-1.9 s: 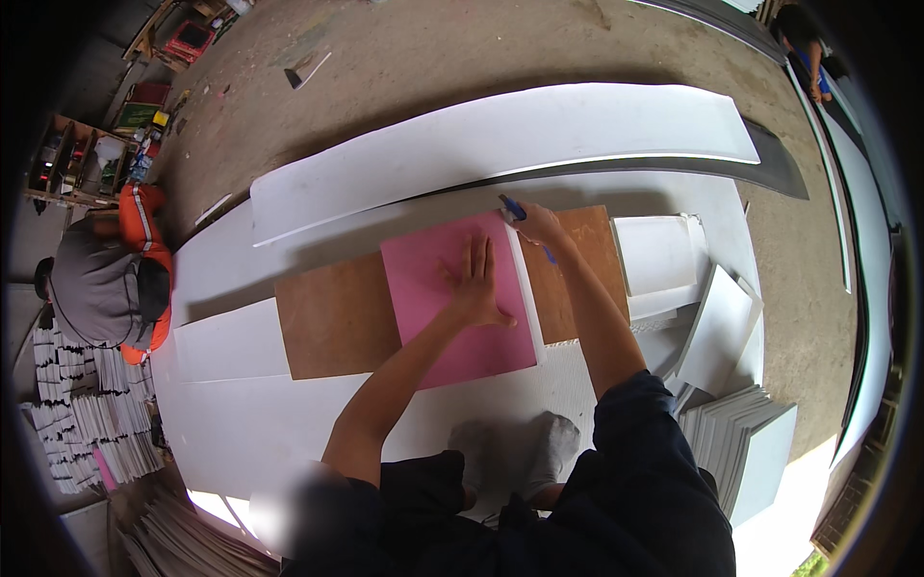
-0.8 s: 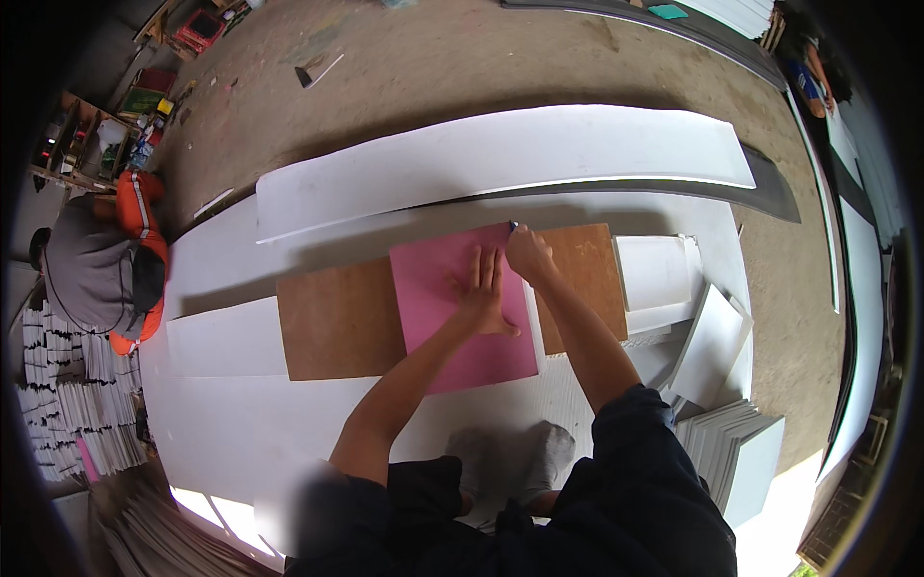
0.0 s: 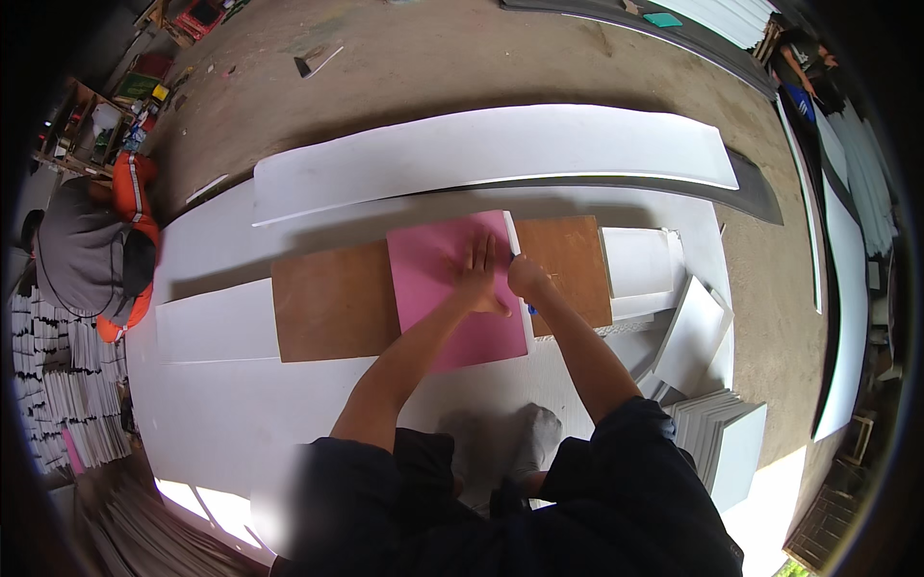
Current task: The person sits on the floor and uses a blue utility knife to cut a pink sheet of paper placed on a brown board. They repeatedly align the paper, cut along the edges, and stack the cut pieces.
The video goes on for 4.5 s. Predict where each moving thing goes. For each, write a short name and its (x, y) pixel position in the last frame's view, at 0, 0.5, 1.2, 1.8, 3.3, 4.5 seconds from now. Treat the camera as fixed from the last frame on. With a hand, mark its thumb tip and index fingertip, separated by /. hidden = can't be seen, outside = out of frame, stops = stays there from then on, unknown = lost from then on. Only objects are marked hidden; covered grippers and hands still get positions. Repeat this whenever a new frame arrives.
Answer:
blue utility knife: (515, 264) (526, 337) (531, 343) (518, 298) (514, 300) (541, 354)
left hand: (505, 317)/(488, 240) (505, 316)/(484, 236) (507, 347)/(503, 279) (510, 350)/(503, 278) (509, 350)/(504, 281) (492, 362)/(502, 317)
right hand: (514, 277)/(522, 268) (525, 338)/(530, 335) (534, 337)/(532, 345) (522, 310)/(525, 309) (517, 315)/(521, 314) (527, 346)/(540, 346)

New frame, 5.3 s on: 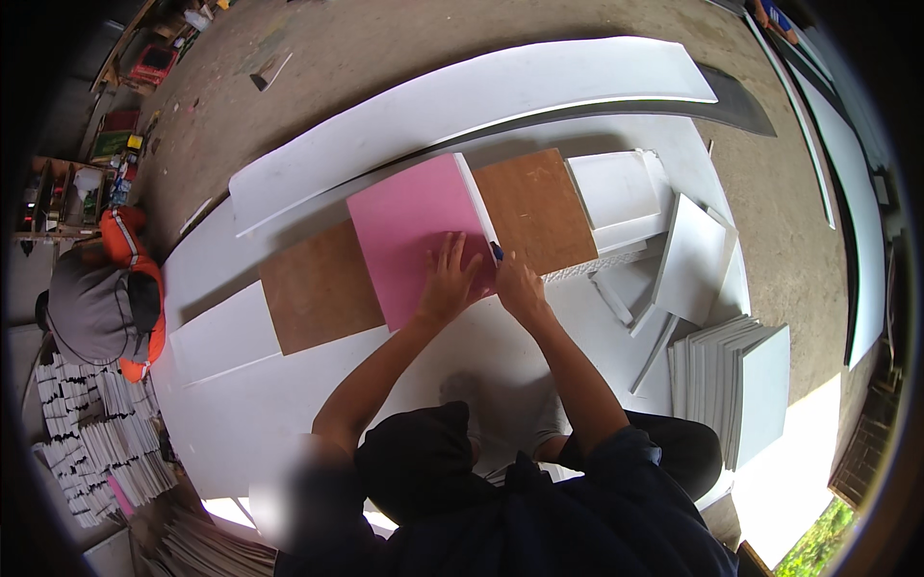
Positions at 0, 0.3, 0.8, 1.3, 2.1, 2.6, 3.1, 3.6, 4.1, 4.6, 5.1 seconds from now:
blue utility knife: (498, 254) (493, 247) (507, 277) (503, 262) (498, 252) (493, 251) (506, 283) (506, 266) (497, 256) (506, 284) (511, 292)
right hand: (503, 267)/(511, 265) (497, 260)/(505, 259) (510, 288)/(516, 283) (508, 274)/(514, 272) (504, 265)/(510, 262) (496, 266)/(503, 263) (512, 300)/(516, 296) (512, 287)/(518, 281) (501, 271)/(507, 268) (512, 296)/(517, 290) (514, 308)/(521, 301)

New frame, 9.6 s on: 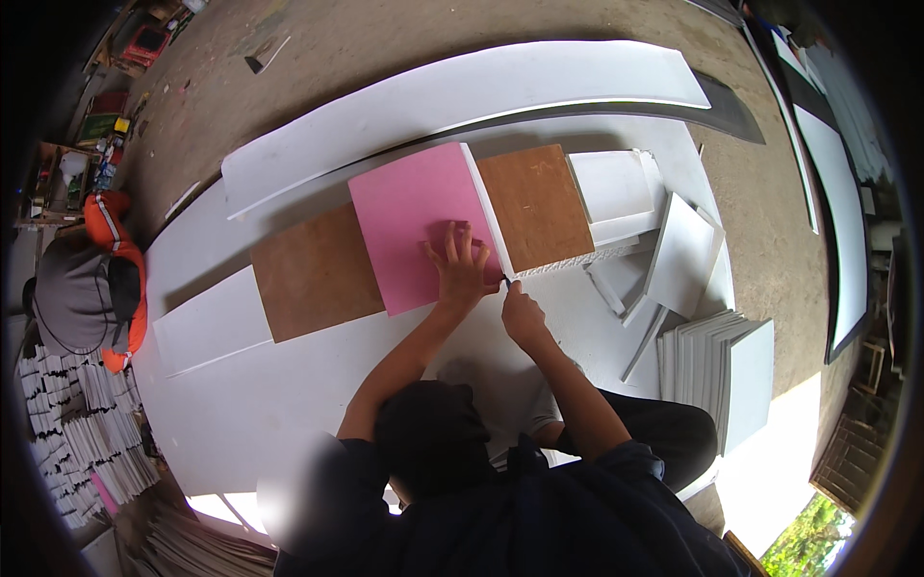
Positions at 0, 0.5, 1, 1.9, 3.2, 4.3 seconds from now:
blue utility knife: (508, 286) (513, 278) (500, 261) (512, 282) (507, 275) (539, 305)
right hand: (512, 301)/(517, 296) (513, 296)/(521, 290) (500, 280)/(509, 273) (514, 296)/(520, 294) (509, 287)/(515, 283) (530, 296)/(529, 295)

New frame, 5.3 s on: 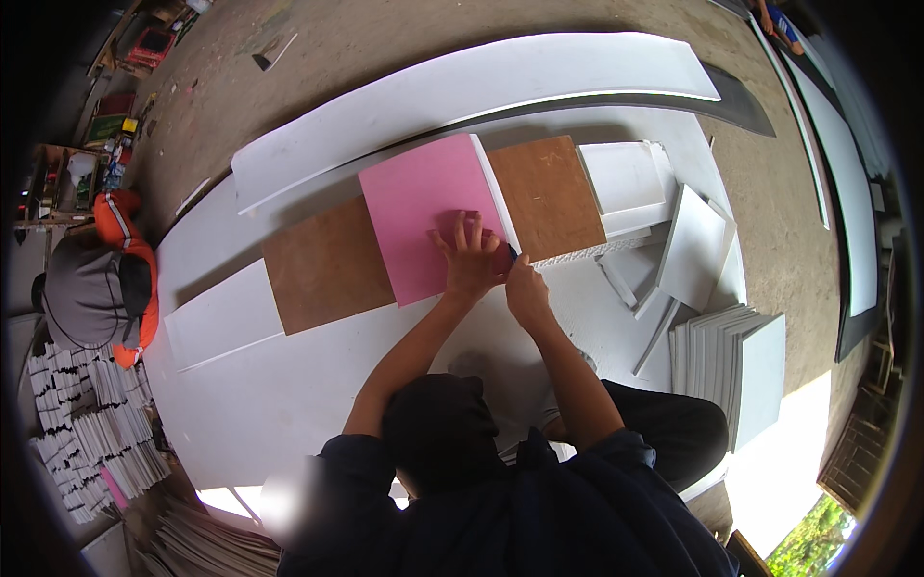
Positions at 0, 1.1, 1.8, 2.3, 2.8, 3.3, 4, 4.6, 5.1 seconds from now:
blue utility knife: (514, 255) (521, 278) (523, 275) (512, 254) (513, 254) (516, 260) (513, 249) (519, 263) (547, 248)
left hand: (509, 271)/(492, 240) (506, 277)/(491, 239) (507, 265)/(490, 230) (510, 259)/(484, 226) (510, 259)/(484, 226) (511, 258)/(486, 225) (512, 262)/(486, 225) (511, 259)/(485, 223) (500, 251)/(481, 222)
right hand: (516, 270)/(522, 268) (522, 294)/(529, 289) (525, 292)/(533, 287) (512, 264)/(519, 269) (513, 268)/(520, 269) (517, 273)/(523, 268) (516, 263)/(520, 264) (518, 279)/(526, 271) (533, 255)/(545, 256)

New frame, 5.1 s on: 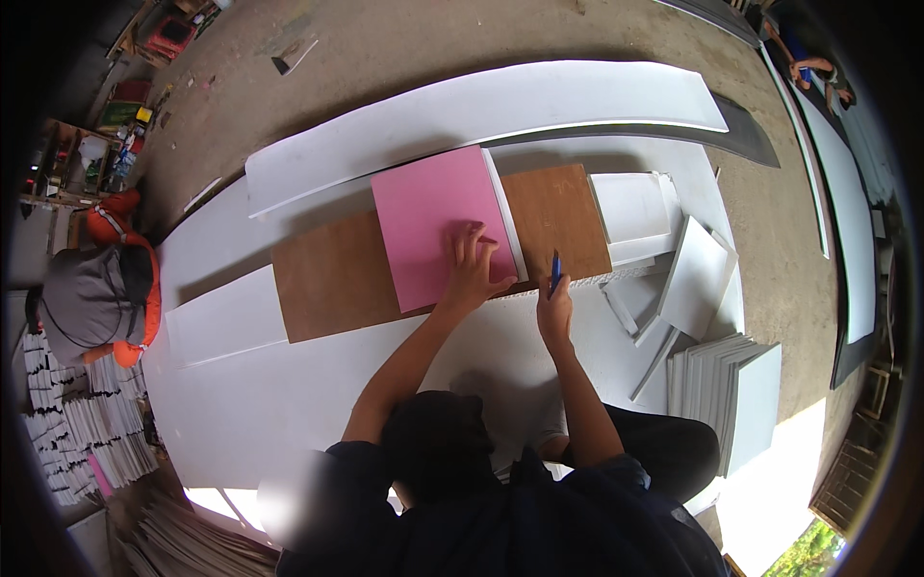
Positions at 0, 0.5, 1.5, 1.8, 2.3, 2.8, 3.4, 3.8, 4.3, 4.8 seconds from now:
blue utility knife: (554, 276) (530, 256) (599, 270) (612, 262) (636, 230) (532, 209) (596, 210) (555, 228) (565, 242) (565, 242)
pink sheet: (442, 226) (446, 227) (450, 274) (446, 276) (446, 276) (446, 276) (446, 276) (441, 286) (440, 275) (410, 316)
white foam sheet: (502, 212) (503, 213) (513, 272) (508, 274) (508, 274) (508, 274) (508, 274) (502, 274) (507, 277) (732, 372)
thin white foam offcut strip: (508, 213) (507, 213) (556, 229) (565, 229) (575, 227) (575, 226) (632, 243) stops
left hand: (509, 276)/(492, 246) (422, 259)/(387, 248) (422, 255)/(392, 234) (510, 205)/(503, 185) (513, 218)/(510, 207) (511, 225)/(503, 209) (508, 222)/(496, 203) (391, 282)/(364, 272) (408, 276)/(392, 267) (438, 174)/(499, 187)
right hand: (541, 281)/(552, 283) (519, 265)/(536, 260) (598, 284)/(604, 270) (614, 276)/(620, 261) (627, 245)/(637, 237) (526, 222)/(538, 214) (581, 227)/(595, 218) (549, 254)/(568, 234) (527, 282)/(527, 276) (745, 326)/(745, 295)

